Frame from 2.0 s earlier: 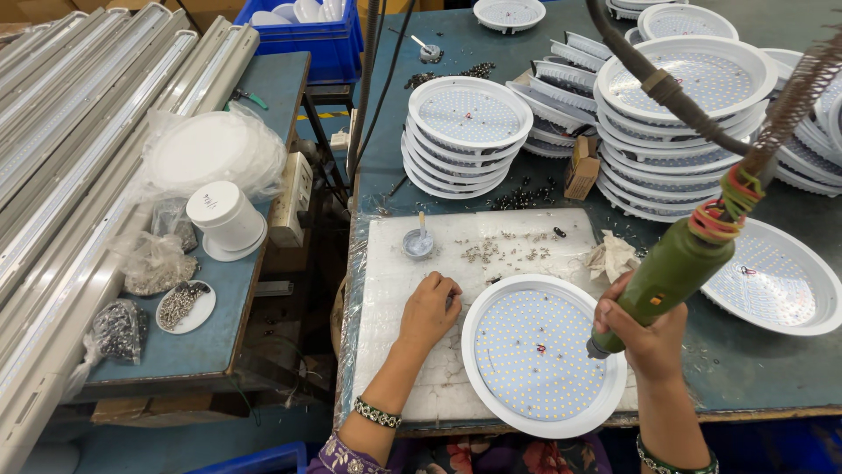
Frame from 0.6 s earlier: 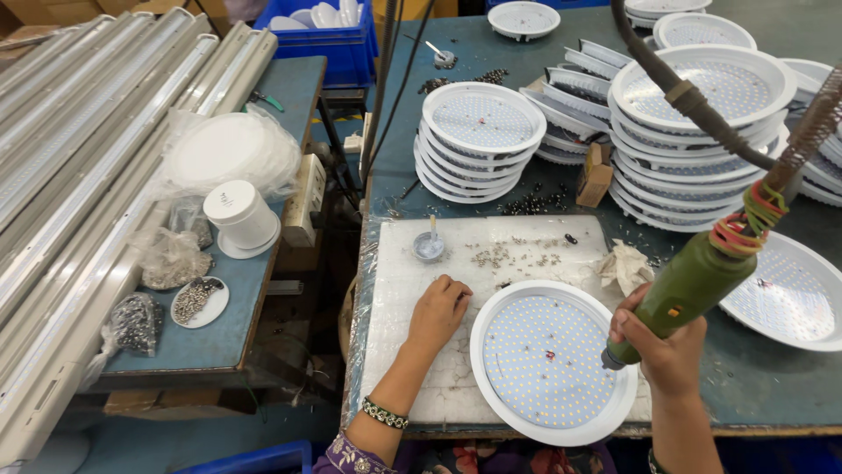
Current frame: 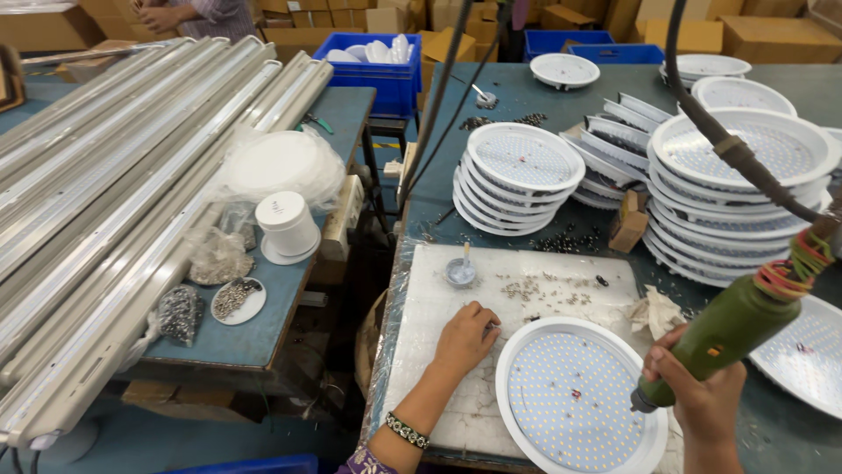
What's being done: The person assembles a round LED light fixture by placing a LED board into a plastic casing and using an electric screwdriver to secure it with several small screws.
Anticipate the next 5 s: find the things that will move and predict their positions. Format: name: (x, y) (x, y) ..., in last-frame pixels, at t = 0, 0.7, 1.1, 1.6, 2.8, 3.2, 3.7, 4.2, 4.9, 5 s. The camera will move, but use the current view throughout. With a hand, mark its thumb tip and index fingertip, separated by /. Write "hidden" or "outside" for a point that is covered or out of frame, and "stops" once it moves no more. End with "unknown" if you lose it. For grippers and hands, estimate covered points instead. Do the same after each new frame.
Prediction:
green electric screwdriver: (726, 329) (722, 330) (723, 331) (728, 334) (730, 334) (711, 328) (701, 350) (709, 366) (698, 377) (697, 384)
left hand: (497, 332)/(494, 325) (497, 335)/(493, 328) (497, 336)/(494, 329) (499, 336)/(495, 329) (562, 336)/(553, 318) (570, 348)/(573, 337) (572, 350)/(574, 336) (571, 355)/(572, 342) stops
right hand: (657, 352)/(664, 346) (656, 351)/(667, 347) (656, 352)/(668, 350) (659, 353)/(669, 347) (649, 340)/(666, 333) (630, 333)/(652, 324) (611, 361)/(634, 345) (621, 366)/(642, 356) (617, 359)/(642, 358) (618, 365)/(645, 362)

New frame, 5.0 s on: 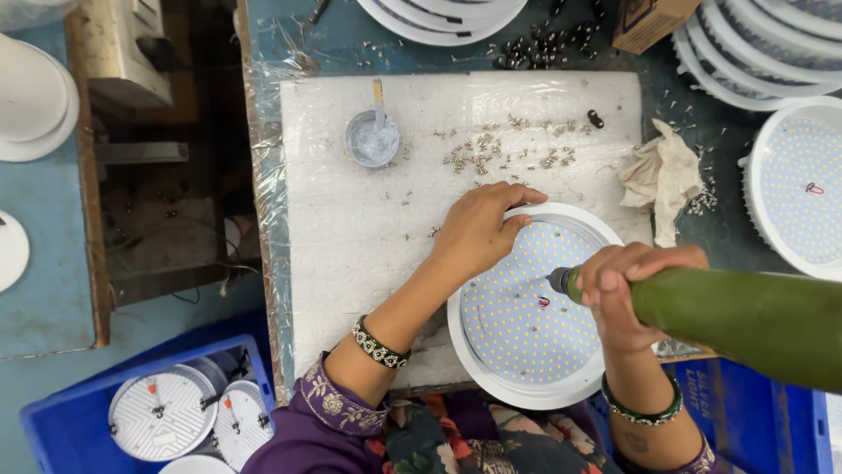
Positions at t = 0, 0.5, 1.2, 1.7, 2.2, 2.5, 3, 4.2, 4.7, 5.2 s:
green electric screwdriver: (717, 312) (753, 370) (740, 383) (720, 379) (708, 370) (709, 355) (716, 355) (628, 328) (637, 328) (628, 326)
left hand: (528, 220)/(537, 201) (532, 231)/(535, 212) (536, 226)/(532, 215) (536, 226)/(533, 216) (530, 222)/(531, 210) (528, 221)/(527, 206) (532, 232)/(517, 214) (528, 218)/(504, 220) stops
right hand: (606, 266)/(646, 267) (658, 324)/(699, 322) (663, 343)/(701, 337) (661, 343)/(700, 340) (644, 324)/(680, 324) (645, 330)/(687, 325) (666, 341)/(707, 325) (561, 299)/(595, 289) (557, 310)/(594, 293) (569, 310)/(599, 295)

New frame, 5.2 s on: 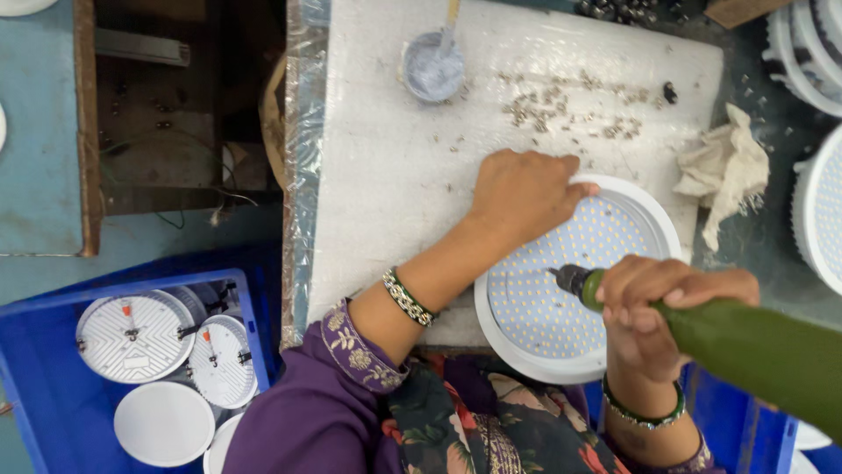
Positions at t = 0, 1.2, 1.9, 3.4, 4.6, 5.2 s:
green electric screwdriver: (721, 336) (821, 426) (829, 407) (775, 375) (705, 335) (699, 332)
left hand: (596, 190)/(563, 183) (606, 202)/(564, 192) (609, 200)/(567, 189) (607, 200)/(567, 187) (606, 186)/(570, 175) (606, 181)/(574, 174)
right hand: (651, 304)/(688, 293) (760, 380)/(812, 388) outside/(825, 388) outside/(777, 351) (795, 460)/(724, 301) (766, 436)/(729, 300)

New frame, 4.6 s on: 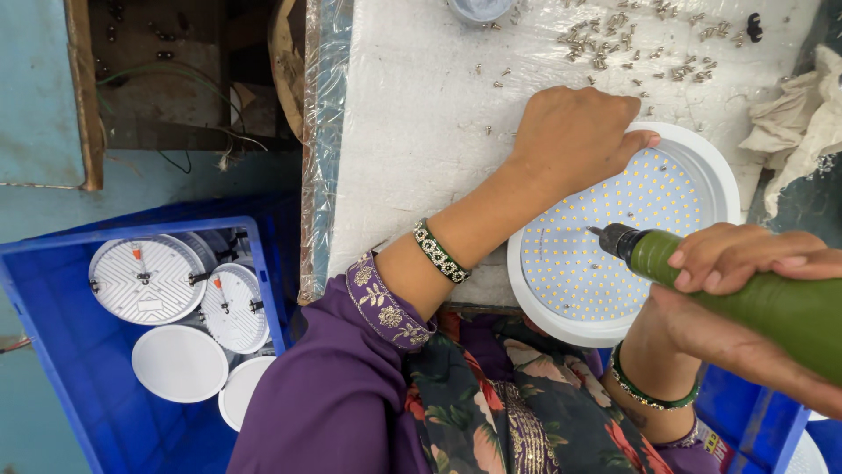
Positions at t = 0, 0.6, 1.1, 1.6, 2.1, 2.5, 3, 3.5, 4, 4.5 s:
green electric screwdriver: (763, 300) (754, 297) (723, 290) (701, 342) (790, 316) (818, 405) (791, 391) (722, 357) (701, 340) (816, 371)
right hand: outside/(790, 264) (824, 406)/(792, 265) (732, 324)/(749, 318) (669, 352)/(703, 349) outside/(830, 324) outside outside (675, 367)/(744, 359) (731, 361)/(758, 332) outside/(817, 376)

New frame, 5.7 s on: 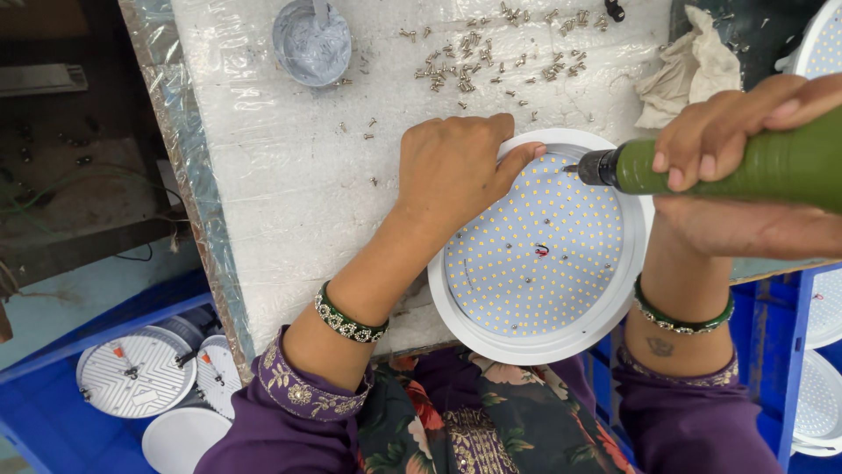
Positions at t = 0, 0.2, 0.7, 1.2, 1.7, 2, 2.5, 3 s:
green electric screwdriver: (750, 165) (738, 165) (753, 193) (802, 307) (737, 273) (723, 273) (658, 289) (780, 241)
left hand: (544, 150)/(497, 153) (540, 146)/(495, 149) (535, 156)/(492, 154) (535, 160)/(491, 151) (533, 159)/(490, 153) (533, 158)/(490, 152) (541, 162)/(497, 154) (528, 153)/(482, 145)
right hand: outside/(782, 125) outside/(765, 131) outside/(725, 147) outside/(736, 251) outside/(731, 239) (839, 385)/(725, 236) (703, 342)/(666, 248) outside/(768, 186)

